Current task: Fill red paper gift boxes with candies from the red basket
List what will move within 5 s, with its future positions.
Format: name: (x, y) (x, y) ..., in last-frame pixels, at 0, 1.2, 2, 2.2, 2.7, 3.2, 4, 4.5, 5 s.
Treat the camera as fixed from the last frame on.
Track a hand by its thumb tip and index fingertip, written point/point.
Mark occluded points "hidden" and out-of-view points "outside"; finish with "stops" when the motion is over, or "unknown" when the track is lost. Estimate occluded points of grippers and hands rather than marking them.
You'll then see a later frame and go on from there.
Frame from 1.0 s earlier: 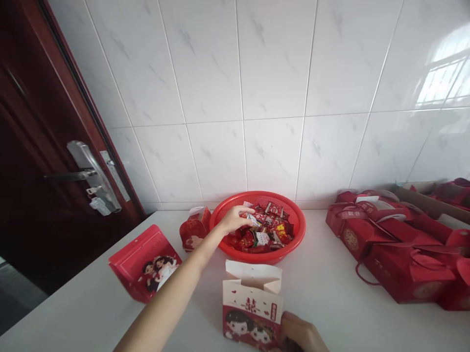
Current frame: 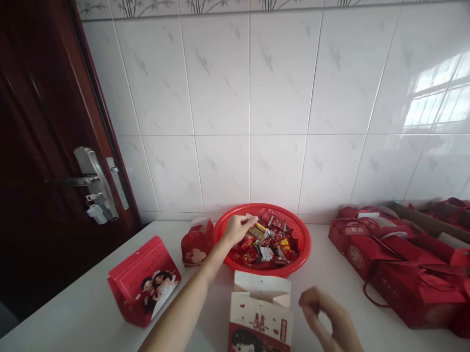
yellow and silver wrapped snack: (259, 227) (262, 226) (266, 222) (264, 218) (266, 219) stops
left hand: (261, 217)/(255, 229) (261, 232)/(263, 231) (265, 228)/(266, 228) (259, 221)/(260, 222) (261, 223)/(262, 221) (262, 224)/(263, 224) (261, 224)/(261, 228) stops

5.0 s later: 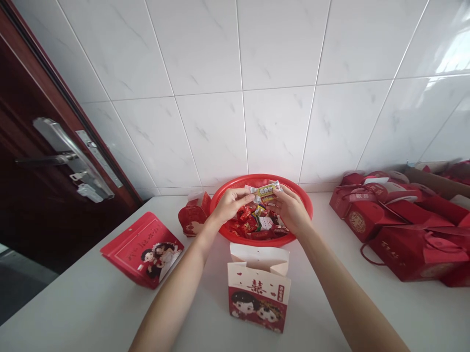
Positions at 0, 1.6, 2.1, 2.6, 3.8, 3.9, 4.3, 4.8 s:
yellow and silver wrapped snack: (266, 192) (277, 193) (283, 185) (282, 185) (281, 187) (281, 187) (280, 185) (277, 183)
white and green square candy packet: (266, 223) (262, 225) (258, 190) (258, 189) (258, 191) (258, 193) (259, 196) (269, 218)
left hand: (258, 197)/(259, 200) (259, 230)/(256, 228) (256, 195)/(247, 175) (258, 198)/(249, 175) (260, 202)/(252, 177) (261, 203)/(252, 178) (262, 205)/(259, 186) (260, 213)/(264, 200)
right hand: (272, 189)/(269, 187) (279, 183)/(280, 190) (286, 183)/(286, 184) (280, 186)/(283, 185) (280, 195)/(281, 187) (281, 194)/(281, 186) (280, 188)/(283, 185) (277, 188)/(281, 184)

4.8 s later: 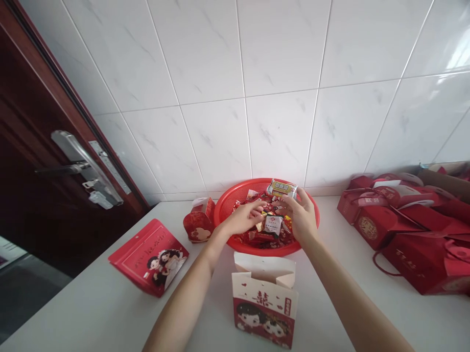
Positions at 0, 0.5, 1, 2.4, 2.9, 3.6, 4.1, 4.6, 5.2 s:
yellow and silver wrapped snack: (282, 189) (280, 193) (279, 197) (280, 199) (286, 198) (294, 194) stops
red snack packet with white label: hidden (258, 204) (258, 204) (256, 203) (264, 204) (281, 195) (280, 196) (276, 199) (276, 200)
left hand: (265, 219)/(269, 205) (240, 216)/(249, 210) (243, 228)/(249, 215) (242, 210)/(249, 204) (253, 203)/(261, 199) (270, 207)/(276, 206) (247, 234)/(247, 230) (250, 252)/(249, 244) (260, 245)/(254, 239)
right hand: (282, 194)/(286, 190) (283, 189)/(283, 194) (283, 186)/(282, 197) (283, 186)/(281, 197) (288, 186)/(286, 193) (276, 194)/(280, 193) (277, 197)/(280, 197) stops

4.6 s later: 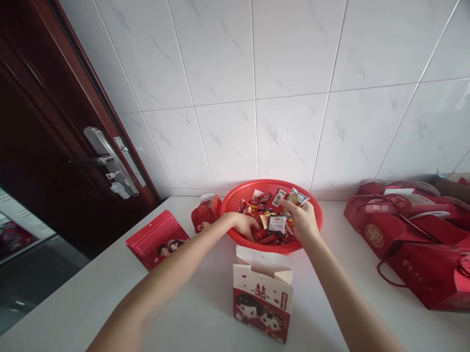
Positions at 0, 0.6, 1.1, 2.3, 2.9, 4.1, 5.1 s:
red candy packet with gold emblem: hidden hidden hidden hidden (252, 203) (269, 210) hidden
left hand: (252, 249)/(251, 241) (262, 243)/(256, 237) (268, 214)/(264, 212) (251, 215)/(258, 212) (247, 206)/(256, 196) (267, 210)/(266, 206) (256, 230)/(246, 227)

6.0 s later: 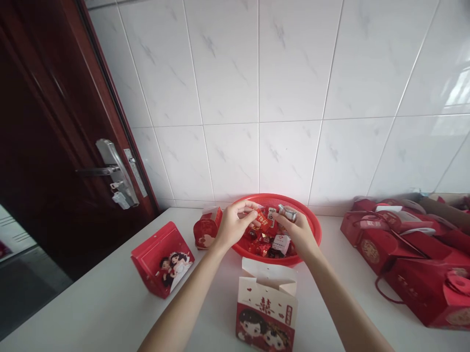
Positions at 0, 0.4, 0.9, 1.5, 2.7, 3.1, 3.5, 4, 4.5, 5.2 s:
yellow and silver wrapped snack: (287, 213) (285, 216) (289, 214) (307, 215) (319, 223) (327, 219) (323, 221) (317, 222) (320, 218) (322, 220)
red snack packet with white label: (271, 215) (266, 220) (270, 219) (282, 223) (291, 240) (298, 232) (294, 234) (288, 230) (292, 225) (293, 226)
small red-orange wrapped candy: (256, 221) (254, 223) (254, 223) (259, 232) (259, 243) (266, 273) (271, 287) hidden hidden hidden
red candy packet with gold emblem: hidden hidden hidden (280, 241) (291, 263) (296, 254) (292, 252) (282, 245) (275, 248) (274, 268)
left hand: (259, 212)/(259, 211) (252, 209)/(261, 211) (264, 219)/(275, 206) (271, 245)/(267, 215) (269, 255)/(267, 249) (260, 269)/(282, 276) (269, 280)/(290, 287) (280, 254)/(286, 236) (274, 253)/(283, 239) (262, 261)/(277, 270)
right hand: (271, 212)/(277, 219) (263, 218)/(274, 225) (268, 213)/(274, 219) (283, 220)/(291, 222) (291, 235)/(295, 233) (298, 227)/(304, 226) (294, 230)/(302, 230) (291, 230)/(295, 228) (294, 223)/(296, 220) (295, 223)/(297, 222)

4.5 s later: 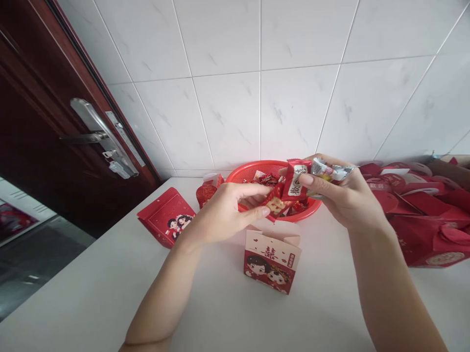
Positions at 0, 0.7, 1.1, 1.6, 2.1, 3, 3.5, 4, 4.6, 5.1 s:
yellow and silver wrapped snack: (328, 172) (330, 173) (327, 173) (321, 182) (322, 186) (286, 235) (288, 239) (299, 205) (280, 227) (283, 247)
red snack packet with white label: (296, 180) (297, 181) (294, 183) (287, 192) (286, 200) (263, 242) (266, 246) (272, 253) (272, 253) hidden
red candy packet with gold emblem: (276, 205) (274, 224) (274, 227) (277, 235) (279, 235) hidden hidden hidden hidden hidden
left hand: (274, 210)/(284, 197) (262, 218)/(277, 226) (259, 219)/(283, 222) (262, 223)/(261, 224) (268, 228)/(287, 236) (269, 257)/(271, 237) (270, 263)/(278, 233) (271, 263)/(279, 232) unknown
right hand: (298, 178)/(300, 177) (300, 177)/(301, 179) (295, 180)/(301, 182) (286, 197)/(297, 193) (286, 202)/(293, 194) (279, 244)/(266, 243) (284, 248)/(269, 252) (279, 187)/(287, 203) (281, 239)/(274, 238) (287, 248)/(268, 245)

